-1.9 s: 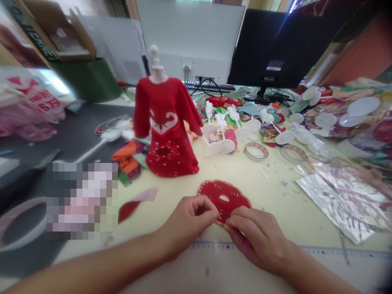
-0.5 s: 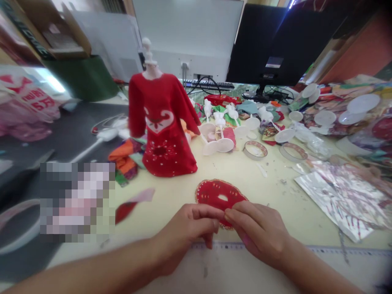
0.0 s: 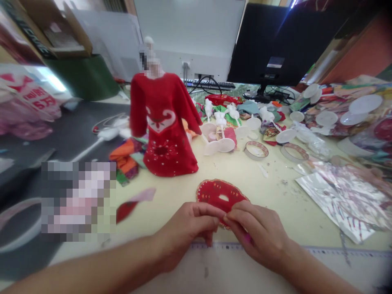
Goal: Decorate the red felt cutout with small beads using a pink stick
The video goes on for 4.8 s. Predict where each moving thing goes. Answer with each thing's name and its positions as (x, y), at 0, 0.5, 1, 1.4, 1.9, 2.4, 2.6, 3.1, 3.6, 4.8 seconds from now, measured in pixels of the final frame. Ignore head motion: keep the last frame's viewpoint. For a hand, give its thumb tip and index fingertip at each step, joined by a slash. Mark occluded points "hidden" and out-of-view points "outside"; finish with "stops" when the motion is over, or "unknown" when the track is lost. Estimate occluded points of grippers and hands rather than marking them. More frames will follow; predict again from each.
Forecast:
pink stick: (247, 238) (247, 242) (246, 242) (246, 242) (245, 242) (274, 253) (274, 211) (259, 227) (258, 227) (281, 218)
left hand: (222, 226)/(229, 217) (222, 221)/(228, 212) (222, 227)/(230, 218) (223, 225)/(231, 216) (222, 221)/(227, 211) (221, 216)/(223, 215) stops
right hand: (231, 219)/(229, 220) (233, 219)/(225, 216) (233, 218)/(228, 219) (233, 219)/(228, 218) (232, 220)/(225, 217) (254, 224)/(239, 210) (294, 211)/(265, 202) (294, 235)/(262, 235) (292, 239)/(258, 234) (293, 224)/(278, 223)

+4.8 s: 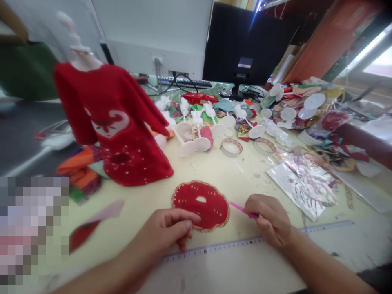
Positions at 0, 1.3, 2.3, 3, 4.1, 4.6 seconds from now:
pink stick: (251, 215) (251, 216) (261, 211) (268, 208) (262, 232) (258, 233)
left hand: (194, 222)/(200, 221) (197, 224)/(203, 221) (215, 198)/(228, 199) (218, 195)/(228, 195) (217, 222)/(227, 204) (214, 226)/(227, 202)
right hand: (260, 220)/(249, 220) (252, 217)/(245, 219) (262, 209)/(254, 213) (271, 206)/(262, 208) (254, 230)/(251, 229) (250, 232)/(247, 234)

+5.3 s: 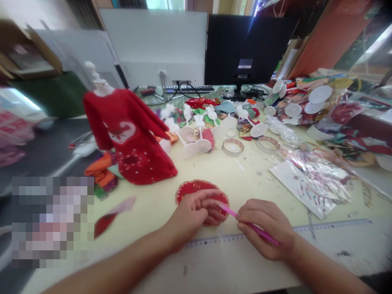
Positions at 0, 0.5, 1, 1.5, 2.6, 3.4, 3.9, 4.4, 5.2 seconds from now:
left hand: (211, 218)/(223, 194) (212, 217)/(223, 194) (211, 217)/(222, 193) (209, 218)/(222, 194) (216, 199)/(217, 209) stops

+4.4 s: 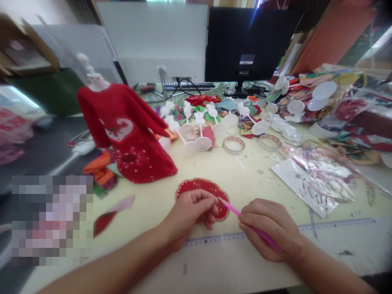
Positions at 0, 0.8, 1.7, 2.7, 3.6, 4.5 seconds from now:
pink stick: (250, 224) (249, 224) (248, 222) (265, 217) (254, 217) (252, 218)
left hand: (218, 199)/(217, 206) (218, 199)/(217, 206) (219, 201)/(218, 207) outside (240, 248)/(232, 226) (238, 245)/(232, 225)
right hand: (245, 222)/(240, 223) (244, 222)/(239, 222) (243, 219)/(239, 219) (257, 215)/(253, 215) (249, 216)/(243, 215) (247, 216)/(241, 216)

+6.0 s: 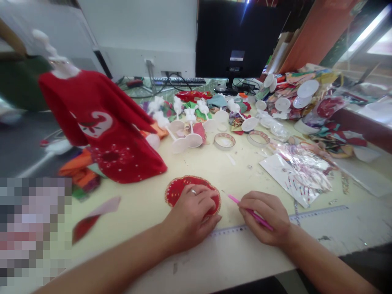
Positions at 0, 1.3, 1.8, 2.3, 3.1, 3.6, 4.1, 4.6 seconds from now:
pink stick: (249, 211) (248, 202) (248, 203) (249, 203) (250, 202) (266, 195) (286, 177) (276, 141)
left hand: (218, 215)/(215, 213) (221, 253)/(227, 250) (216, 254)/(234, 265) (231, 247)/(233, 251) (233, 241)/(237, 242) unknown
right hand: (245, 209)/(239, 207) (243, 203)/(235, 197) (244, 203)/(236, 198) (244, 203)/(236, 197) (244, 202)/(237, 196) (256, 194)/(254, 190) (272, 177)/(269, 172) (270, 141)/(268, 145)

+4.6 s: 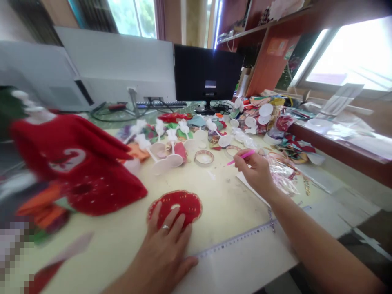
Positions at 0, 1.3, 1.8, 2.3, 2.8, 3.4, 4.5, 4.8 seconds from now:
pink stick: (241, 158) (291, 197) (279, 201) (279, 199) (212, 183) (207, 193) (205, 198) (205, 198)
left hand: (199, 255)/(193, 228) (189, 246)/(193, 219) (190, 245)/(193, 219) (191, 246)/(193, 220) (189, 237)/(188, 222) (189, 236)/(189, 218) (192, 244)/(196, 216) (193, 245)/(196, 217)
right hand: (236, 158)/(236, 161) (285, 192)/(285, 199) (273, 196)/(275, 205) (273, 195)/(274, 204) (211, 179)/(214, 188) (204, 190)/(206, 198) (202, 197)/(203, 202) (202, 197)/(203, 202)

